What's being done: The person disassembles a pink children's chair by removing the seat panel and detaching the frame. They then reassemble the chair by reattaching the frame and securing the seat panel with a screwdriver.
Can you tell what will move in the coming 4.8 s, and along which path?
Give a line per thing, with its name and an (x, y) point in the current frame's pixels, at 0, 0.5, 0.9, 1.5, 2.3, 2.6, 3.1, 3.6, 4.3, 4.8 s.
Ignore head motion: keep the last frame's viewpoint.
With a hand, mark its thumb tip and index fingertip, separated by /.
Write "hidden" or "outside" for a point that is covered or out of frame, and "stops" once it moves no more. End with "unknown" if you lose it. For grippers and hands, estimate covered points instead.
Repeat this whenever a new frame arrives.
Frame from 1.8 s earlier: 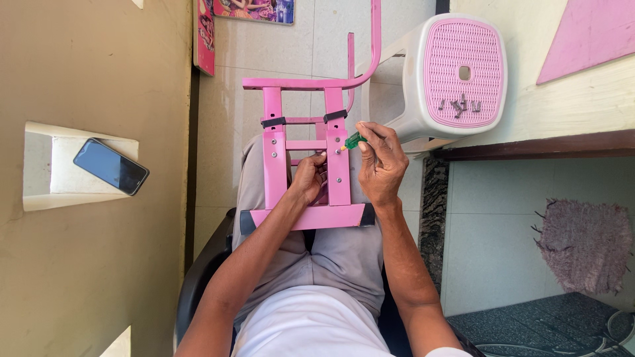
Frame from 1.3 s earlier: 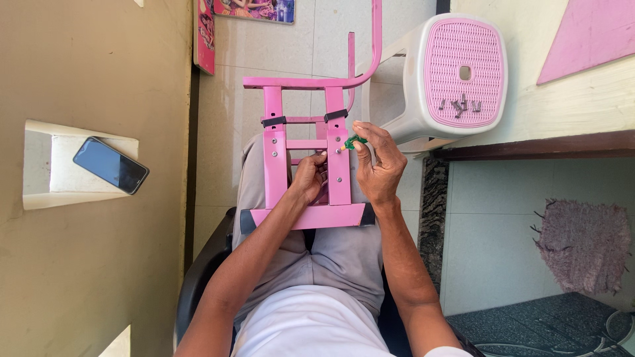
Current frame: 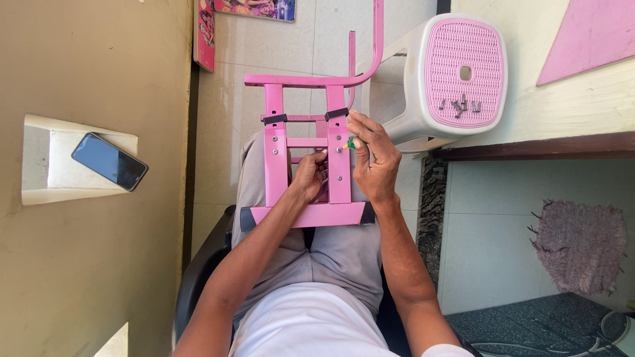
right hand: (352, 137)/(349, 124) (352, 139)/(353, 124) (355, 136)/(355, 127) (358, 137)/(360, 116) (359, 139)/(362, 117) (355, 141)/(362, 118) (362, 139)/(366, 119) (357, 141)/(364, 124) (361, 142)/(369, 124) (367, 140)/(368, 122)

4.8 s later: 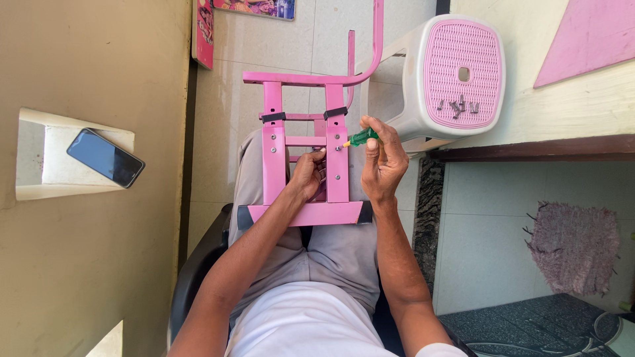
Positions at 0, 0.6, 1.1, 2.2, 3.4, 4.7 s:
green-handled screwdriver: (359, 138) (358, 137) (359, 139) (358, 137) (346, 151) (360, 168)
left hand: (324, 150)/(331, 150) (323, 150)/(331, 150) (323, 150)/(331, 150) (323, 150)/(330, 151) (322, 152)/(329, 151) (317, 161)/(320, 158)
right hand: (366, 140)/(367, 122) (368, 137)/(367, 120) (362, 137)/(370, 123) (365, 137)/(363, 121) (333, 150)/(340, 144) (342, 159)/(347, 153)

